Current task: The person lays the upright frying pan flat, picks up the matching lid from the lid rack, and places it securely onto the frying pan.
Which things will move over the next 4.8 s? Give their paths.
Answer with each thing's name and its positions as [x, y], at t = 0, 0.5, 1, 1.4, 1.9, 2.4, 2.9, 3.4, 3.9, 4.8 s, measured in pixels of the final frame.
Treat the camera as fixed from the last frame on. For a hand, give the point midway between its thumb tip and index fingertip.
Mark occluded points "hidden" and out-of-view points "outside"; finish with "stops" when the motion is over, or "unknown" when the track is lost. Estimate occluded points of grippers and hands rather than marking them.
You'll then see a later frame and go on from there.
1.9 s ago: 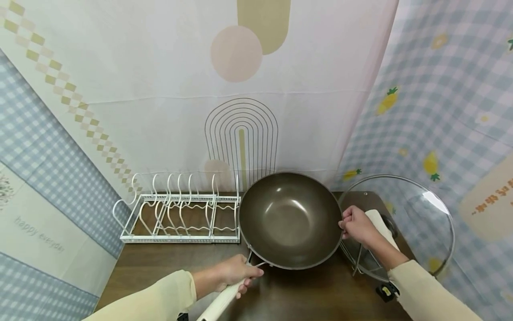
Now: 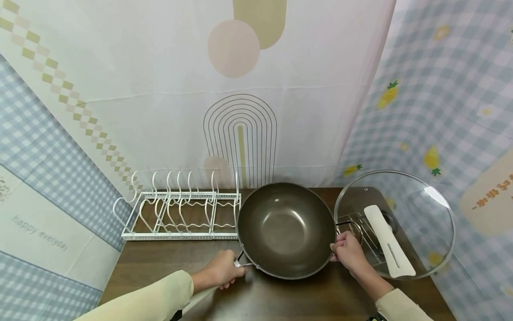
left hand: [244, 271] [241, 267] [241, 266] [240, 262] [239, 262] [239, 260] [239, 259] [243, 247] [247, 242] [264, 231]
right hand: [335, 242] [335, 247] [335, 252] [335, 255] [332, 255] [332, 256] [333, 256] [337, 246] [338, 243] [340, 237]

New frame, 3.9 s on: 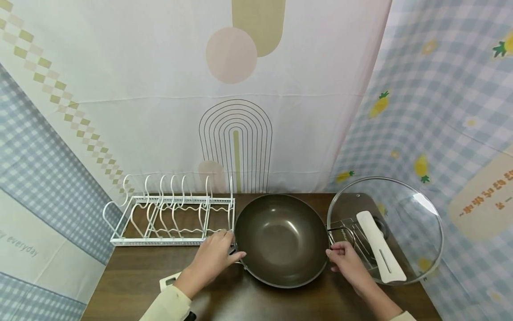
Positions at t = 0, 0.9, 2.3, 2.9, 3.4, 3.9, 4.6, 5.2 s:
left hand: [240, 247] [257, 236] [297, 239] [308, 237] [324, 237] [336, 236] [352, 239] [359, 245]
right hand: [331, 248] [333, 242] [357, 233] [367, 232] [379, 234] [384, 236] [391, 239] [395, 238]

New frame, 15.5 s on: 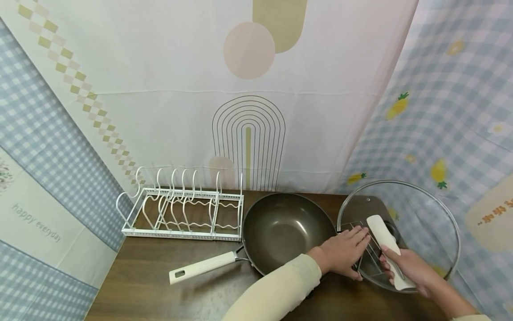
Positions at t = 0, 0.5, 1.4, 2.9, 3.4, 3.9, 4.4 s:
glass lid with cream handle: [398, 236] [401, 237] [408, 233] [423, 221] [429, 211] [430, 206] [428, 202]
right hand: [381, 254] [383, 255] [389, 251] [404, 243] [408, 236] [410, 231] [409, 228]

